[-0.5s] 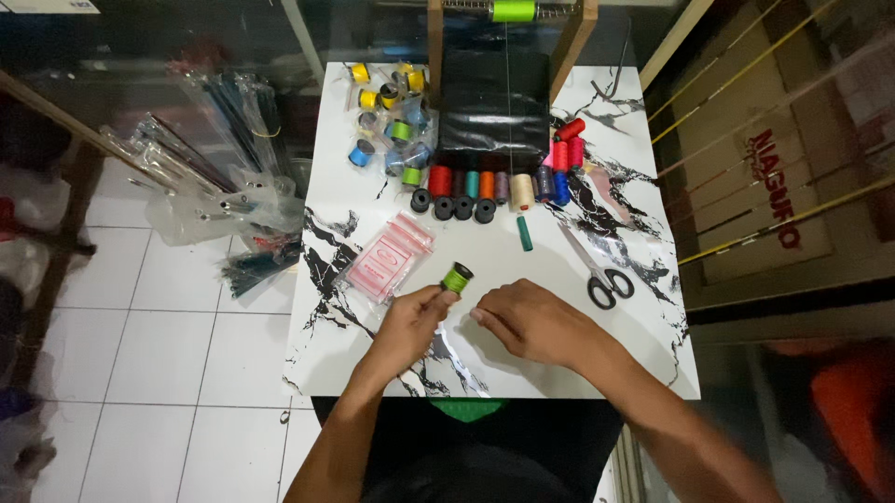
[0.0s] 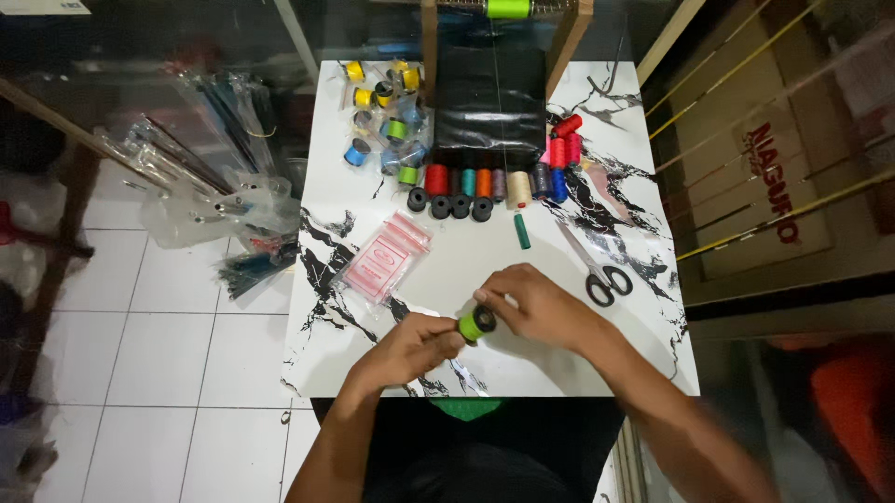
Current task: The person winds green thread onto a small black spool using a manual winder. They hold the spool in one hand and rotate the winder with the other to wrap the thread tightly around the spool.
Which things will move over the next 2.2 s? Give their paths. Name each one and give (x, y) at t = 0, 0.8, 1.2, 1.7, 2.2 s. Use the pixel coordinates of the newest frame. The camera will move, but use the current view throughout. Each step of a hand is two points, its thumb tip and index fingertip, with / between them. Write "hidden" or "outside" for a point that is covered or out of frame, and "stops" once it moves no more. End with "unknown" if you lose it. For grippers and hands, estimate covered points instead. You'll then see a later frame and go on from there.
small black spool with green thread: (475, 324) (483, 305) (487, 318) (492, 322) (455, 285)
left hand: (460, 337)/(464, 356) (471, 321)/(473, 339) (478, 329)/(485, 336) (470, 334)/(479, 349) (441, 297)/(454, 310)
right hand: (480, 295)/(487, 308) (496, 315)/(520, 336) (495, 305)/(508, 318) (495, 294)/(493, 308) (489, 308)/(491, 306)

